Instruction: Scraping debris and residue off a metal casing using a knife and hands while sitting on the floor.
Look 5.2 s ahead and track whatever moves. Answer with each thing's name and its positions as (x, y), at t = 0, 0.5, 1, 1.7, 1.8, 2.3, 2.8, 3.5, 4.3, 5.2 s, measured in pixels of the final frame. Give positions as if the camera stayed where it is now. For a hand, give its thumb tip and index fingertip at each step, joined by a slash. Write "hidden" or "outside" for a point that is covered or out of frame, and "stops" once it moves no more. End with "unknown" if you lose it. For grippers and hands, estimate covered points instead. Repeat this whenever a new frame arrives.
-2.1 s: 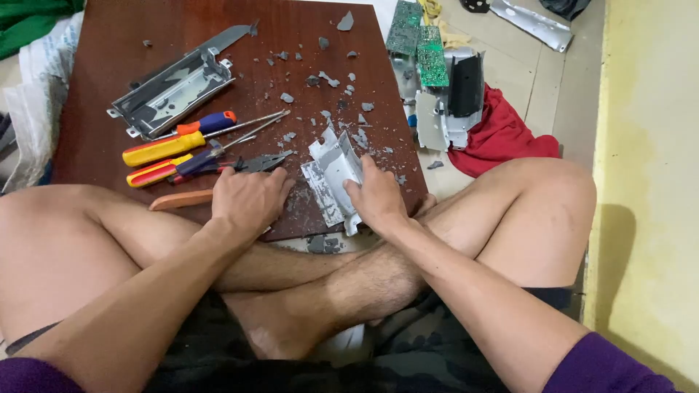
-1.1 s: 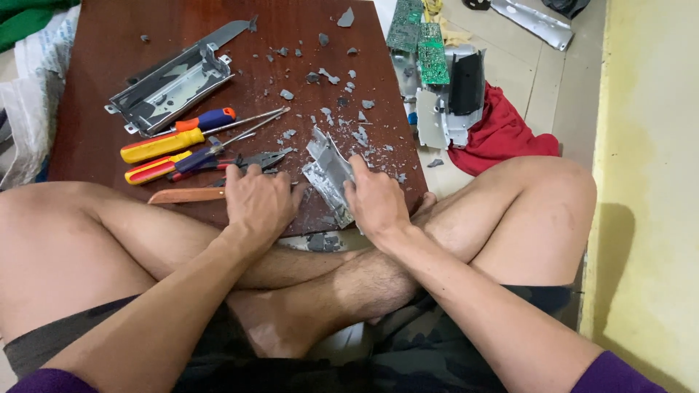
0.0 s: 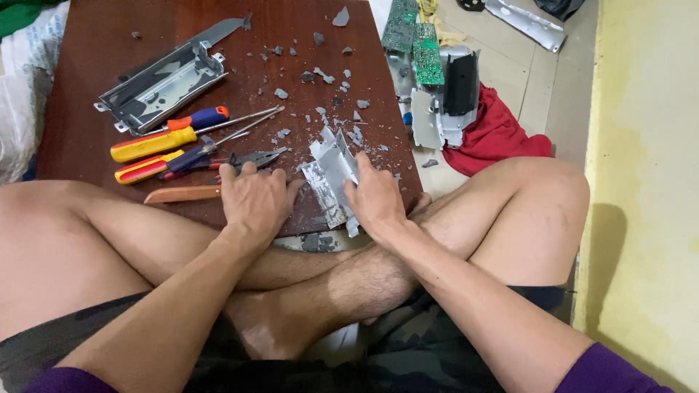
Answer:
knife with orange wooden handle: (211, 192) (210, 194) (211, 194) (215, 188) (219, 186) (211, 187) (210, 187) (216, 192) (215, 196) (231, 195)
left hand: (299, 181)/(275, 189) (298, 182)/(276, 190) (298, 183)/(277, 193) (303, 188)/(282, 194) (307, 196)/(284, 200) (302, 189)/(280, 196) (298, 189)/(277, 193) (307, 188)/(285, 199) (296, 191)/(279, 201) (313, 205)/(293, 218)
right hand: (344, 187)/(353, 163) (344, 187)/(354, 161) (343, 187)/(354, 163) (342, 181)/(362, 161) (342, 182)/(363, 161) (341, 180)/(362, 158) (343, 181)/(361, 160) (347, 180)/(365, 163) (348, 178)/(368, 163) (338, 180)/(356, 160)

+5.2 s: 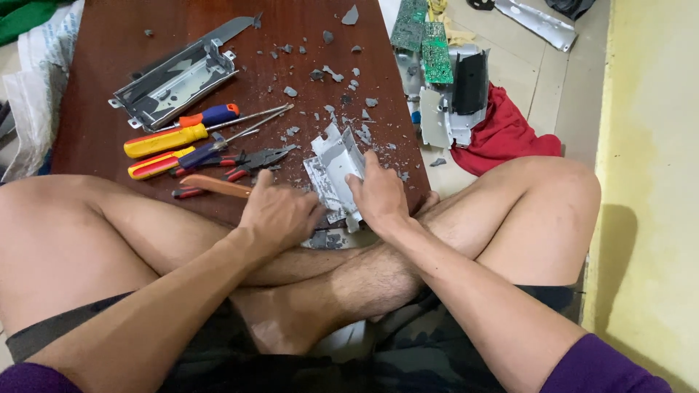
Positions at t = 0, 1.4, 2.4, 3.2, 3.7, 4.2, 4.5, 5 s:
knife with orange wooden handle: (240, 191) (221, 193) (219, 198) (224, 203) (228, 208) (214, 171) (223, 175) (222, 172)
left hand: (321, 202)/(301, 215) (302, 185)/(284, 194) (297, 190)/(282, 202) (306, 186)/(285, 201) (303, 193)/(287, 207) (282, 172)/(281, 179) (298, 184)/(289, 191) (288, 177)/(287, 184)
right hand: (347, 177)/(365, 158) (344, 177)/(355, 167) (342, 177)/(355, 168) (342, 177)/(354, 170) (341, 179)/(352, 168) (351, 176)/(375, 160) stops

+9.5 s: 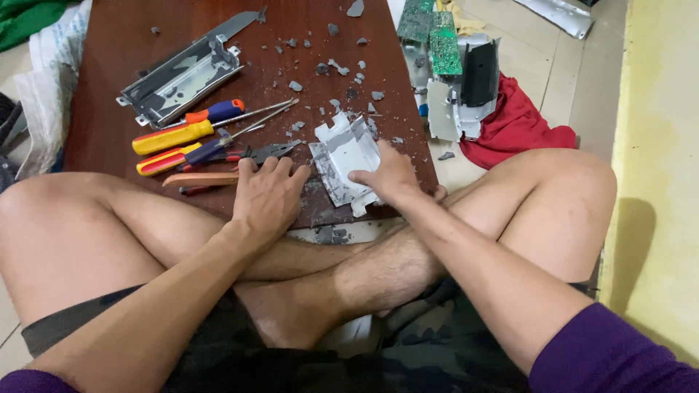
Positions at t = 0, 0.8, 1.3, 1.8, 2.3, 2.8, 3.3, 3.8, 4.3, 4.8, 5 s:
silver metal casing with gray residue: (345, 164) (331, 166) (331, 165) (333, 163) (342, 158) (339, 158) (348, 152) (355, 149) (365, 153) stops
knife with orange wooden handle: (228, 178) (231, 161) (239, 168) (232, 168) (226, 171) (235, 176) (239, 179) (218, 184) (235, 189) (202, 176) (210, 169)
left hand: (293, 180)/(295, 182) (285, 187)/(297, 188) (289, 194)/(304, 196) (287, 190)/(298, 189) (306, 175)/(293, 178) (308, 187)/(299, 192) (310, 192)/(302, 197) (300, 179)/(289, 180) (306, 191)/(302, 181) (274, 172)/(275, 166) (284, 158)/(280, 155)
right hand: (350, 177)/(373, 156) (343, 183)/(358, 153) (344, 179)/(360, 153) (345, 178)/(363, 153) (350, 172)/(380, 149) (347, 171)/(378, 146) (355, 166)/(380, 150) (372, 157)/(384, 145) (317, 187)/(322, 180) (403, 122)/(404, 152) (367, 173)/(394, 154)

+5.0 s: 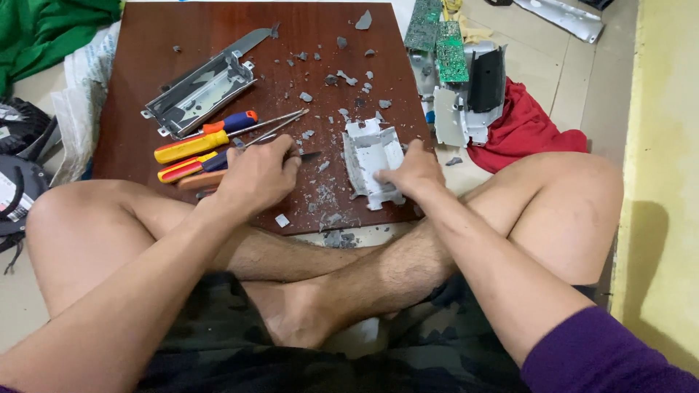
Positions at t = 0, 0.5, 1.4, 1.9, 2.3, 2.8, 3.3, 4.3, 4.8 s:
silver metal casing with gray residue: (374, 163) (352, 159) (344, 158) (351, 162) stops
knife with orange wooden handle: (225, 176) (244, 178) (246, 183) (248, 186) (244, 186) (246, 185) stops
left hand: (295, 164)/(292, 161) (324, 186)/(311, 189) (326, 190)/(313, 198) (328, 194)/(314, 200) (325, 189)/(311, 196) (325, 189)/(311, 194) (327, 192)/(314, 197) stops
right hand: (378, 177)/(406, 158) (368, 170)/(375, 147) (365, 167)/(369, 147) (369, 168)/(383, 147) stops

